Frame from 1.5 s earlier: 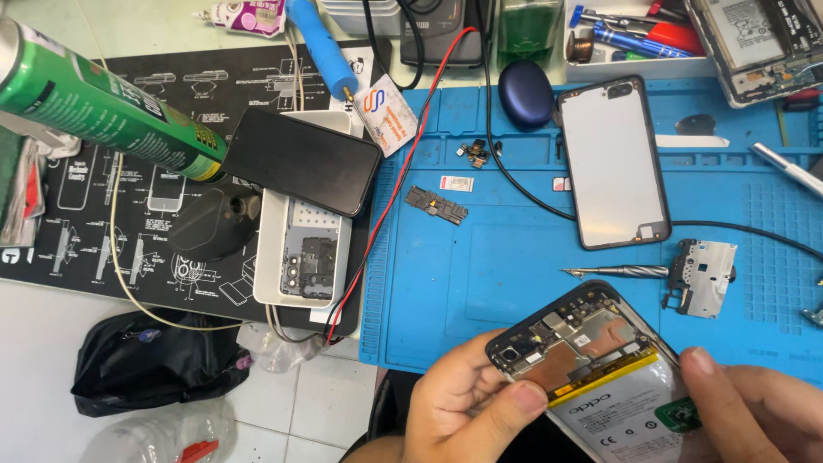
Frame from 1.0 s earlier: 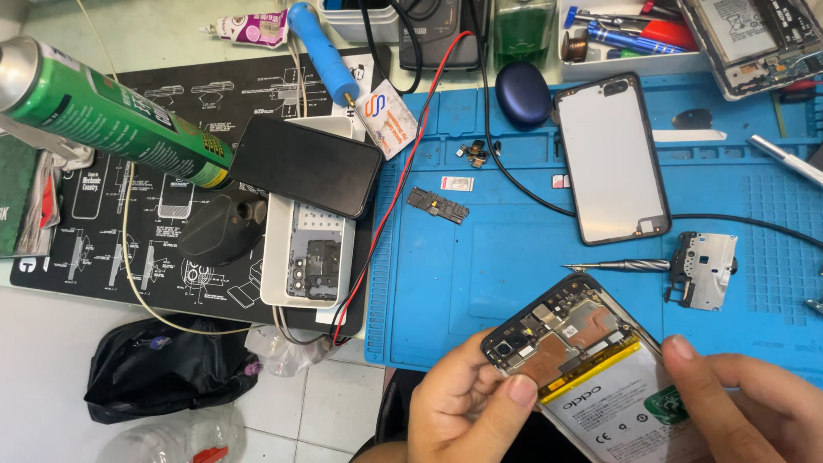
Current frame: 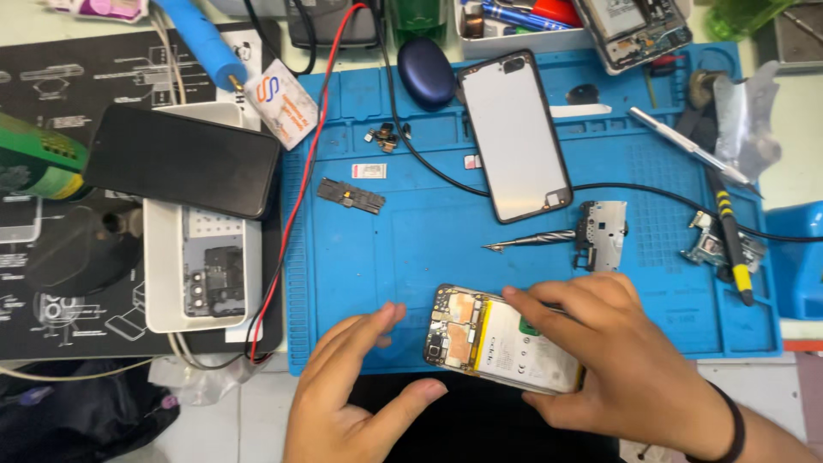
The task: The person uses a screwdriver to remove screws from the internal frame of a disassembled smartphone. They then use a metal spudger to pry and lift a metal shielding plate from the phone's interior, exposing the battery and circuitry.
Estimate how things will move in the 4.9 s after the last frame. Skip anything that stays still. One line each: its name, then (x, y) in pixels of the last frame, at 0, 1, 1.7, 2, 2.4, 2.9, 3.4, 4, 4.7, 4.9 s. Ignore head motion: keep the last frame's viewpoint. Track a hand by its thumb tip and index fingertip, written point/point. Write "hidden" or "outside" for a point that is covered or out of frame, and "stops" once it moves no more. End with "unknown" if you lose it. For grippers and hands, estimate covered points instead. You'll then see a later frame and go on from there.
opened Oppo smartphone with exposed battery: (504, 341) (517, 316) (523, 313) (521, 315) (518, 313) (520, 314) (523, 312) stops
silver and black metal shielding plate: (601, 235) (607, 237) (491, 318) (484, 317) (482, 316) (479, 318) (474, 320) (471, 317) stops
left hand: (433, 390)/(386, 305) (474, 360)/(423, 273) (489, 359)/(437, 271) (485, 360)/(436, 273) (482, 358)/(437, 272) (483, 358)/(442, 275) (483, 357)/(434, 288) (481, 355)/(439, 300) (476, 350)/(430, 284) (475, 353)/(432, 287)
right hand: (539, 402)/(509, 300) (609, 248)/(606, 202) (489, 308)/(487, 289) (486, 308)/(487, 286) (482, 310)/(483, 285) (473, 309)/(476, 284) (473, 310)/(464, 278) (476, 307)/(454, 278) (478, 309)/(453, 277) (482, 313)/(459, 277)

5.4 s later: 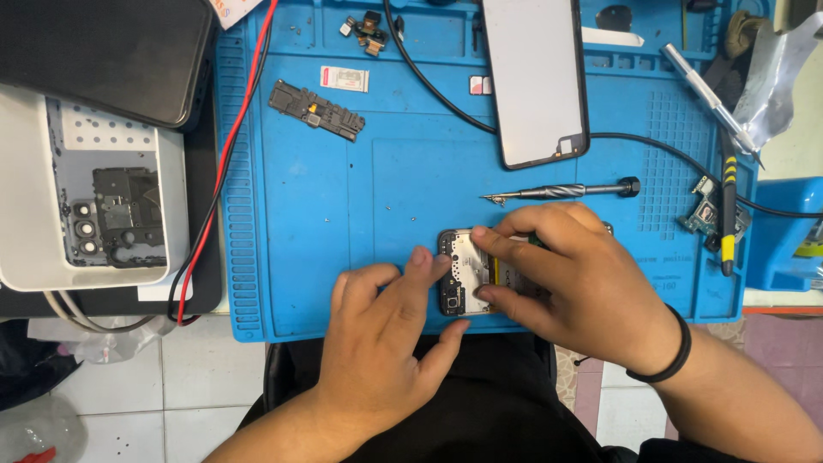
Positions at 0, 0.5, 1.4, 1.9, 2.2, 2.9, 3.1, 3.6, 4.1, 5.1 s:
silver precision screwdriver with spiral grip: (562, 192) (562, 192) (496, 221) (539, 280) (539, 298) (550, 343) (556, 347) (556, 335) (566, 274) (504, 269)
left hand: (462, 323)/(421, 242) (462, 330)/(416, 249) (405, 315)/(330, 261) (444, 321)/(344, 206) (447, 329)/(345, 211) (457, 371)/(398, 270) (471, 386)/(431, 285) (504, 397)/(465, 295) (513, 371)/(486, 291) (503, 388)/(483, 291)
right hand: (487, 302)/(476, 244) (501, 301)/(493, 236) (523, 249)/(515, 219) (571, 298)/(563, 268) (564, 319)/(558, 290) (582, 363)/(567, 335) (590, 362)/(574, 337) (601, 357)/(580, 332) (628, 317)/(609, 284) (573, 291)/(553, 263)

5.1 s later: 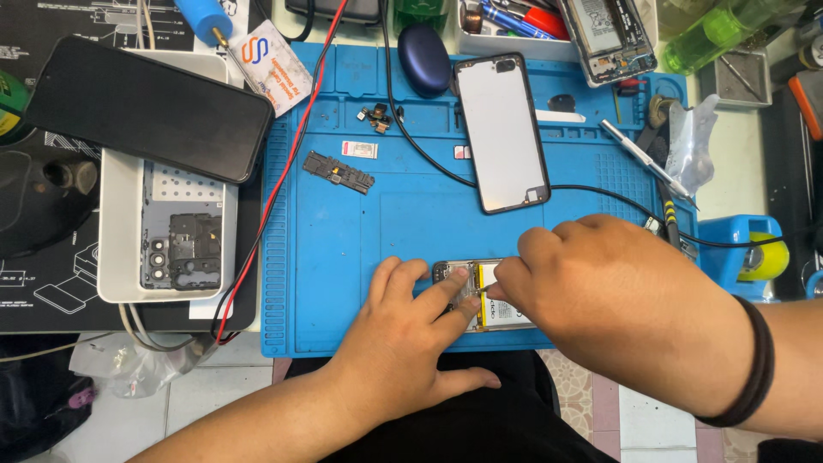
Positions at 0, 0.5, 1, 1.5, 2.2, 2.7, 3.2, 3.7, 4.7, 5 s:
silver precision screwdriver with spiral grip: (490, 289) (480, 287) (485, 289) (482, 289) (490, 290) (457, 233) (516, 264) (509, 303) (497, 320) (503, 327)
left hand: (490, 388)/(470, 304) (484, 390)/(472, 306) (483, 387)/(475, 303) (491, 381)/(473, 299) (483, 365)/(452, 298) (388, 318)/(363, 296) (414, 318)/(346, 248) (410, 334)/(349, 274) (401, 332)/(332, 317) (430, 349)/(354, 311)
right hand: (542, 300)/(524, 277) (541, 299)/(502, 275) (531, 304)/(541, 282) (504, 316)/(527, 281) (567, 305)/(528, 286) (461, 252)/(463, 227) (530, 277)/(527, 258) (517, 315)/(513, 297) (510, 330)/(505, 309) (527, 329)/(523, 314)

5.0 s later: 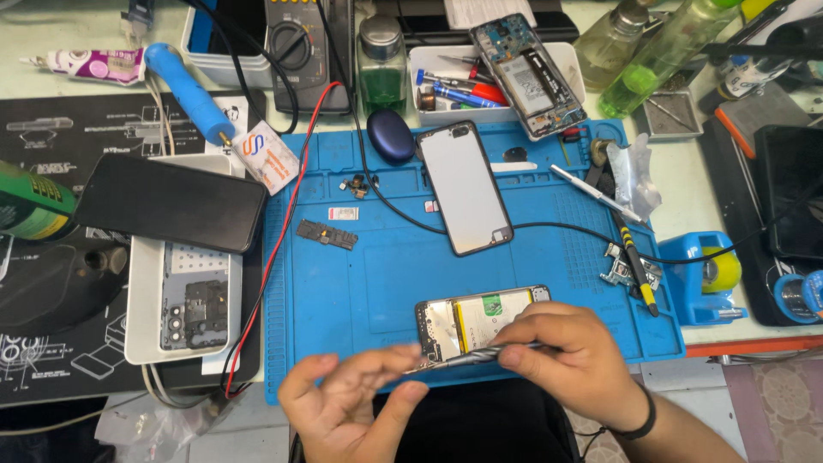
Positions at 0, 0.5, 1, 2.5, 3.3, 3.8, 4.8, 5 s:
silver precision screwdriver with spiral grip: (481, 356) (465, 299) (425, 303) (430, 295) (516, 319) (520, 343) (510, 351) (504, 353)
left hand: (410, 381)/(338, 351) (418, 329)/(370, 276) (423, 330)/(369, 274) (425, 325)/(378, 273) (447, 352)/(437, 338) (445, 375)/(435, 367) (444, 391)/(441, 379) (441, 389)/(427, 345)
right hand: (502, 356)/(498, 343) (487, 311)/(482, 297) (451, 320)/(447, 303) (451, 305)/(459, 285) (539, 328)/(539, 306) (546, 342)/(543, 324) (530, 351)/(527, 336) (526, 346)/(525, 335)

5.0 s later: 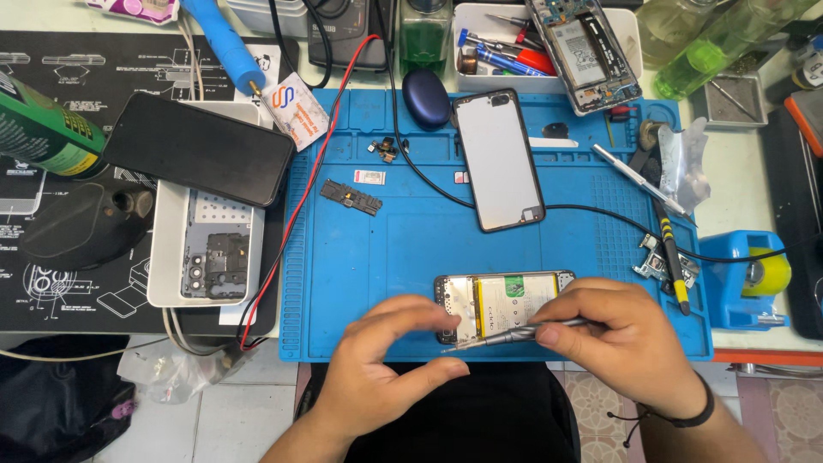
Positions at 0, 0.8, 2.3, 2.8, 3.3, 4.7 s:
opened Oppo smartphone with exposed battery: (504, 306) (484, 315) (485, 315) (510, 298) stops
silver precision screwdriver with spiral grip: (517, 334) hidden (457, 284) (516, 300) (523, 322) (547, 315)
left hand: (449, 362)/(439, 317) (434, 298)/(397, 232) (430, 300)/(419, 260) (464, 325)/(461, 304) (464, 339)/(461, 331) (451, 349)/(430, 283)
right hand: (541, 330)/(541, 318) (488, 314)/(461, 291) (483, 299)/(483, 278) (531, 306)/(540, 297) (545, 321)/(547, 318) (565, 326)/(567, 307)

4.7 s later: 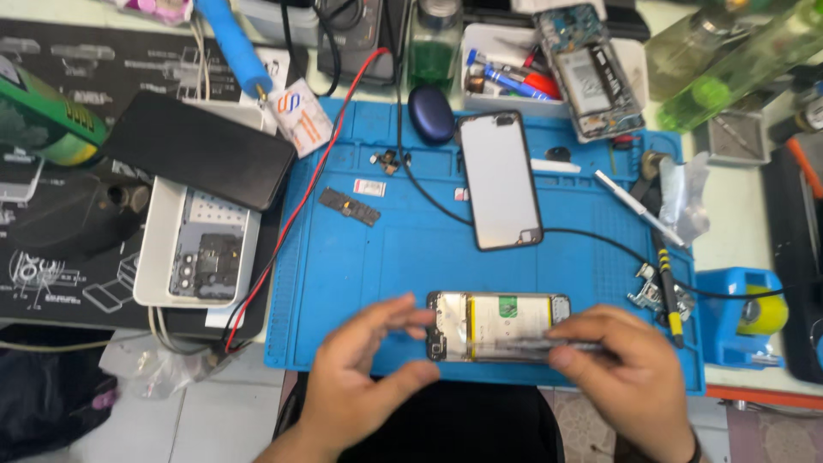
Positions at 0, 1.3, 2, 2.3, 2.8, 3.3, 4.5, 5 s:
opened Oppo smartphone with exposed battery: (498, 327) (451, 346) (482, 337) (483, 327) (485, 327) (458, 341) (504, 316) (504, 316)
silver precision screwdriver with spiral grip: (534, 343) hidden hidden hidden hidden hidden (482, 342) (495, 358)
left hand: (432, 373)/(416, 303) (420, 318)/(377, 247) (435, 311)/(397, 240) (439, 306)/(403, 237) (436, 306)/(402, 237) (427, 312)/(394, 247) (416, 339)/(409, 332) (432, 368)/(427, 354)
right hand: (551, 356)/(554, 337) (439, 305)/(435, 293) (467, 284)/(461, 277) (478, 274)/(473, 261) (470, 271)/(457, 263) (456, 300)/(430, 288) (504, 347)/(509, 339) (515, 364)/(516, 356)

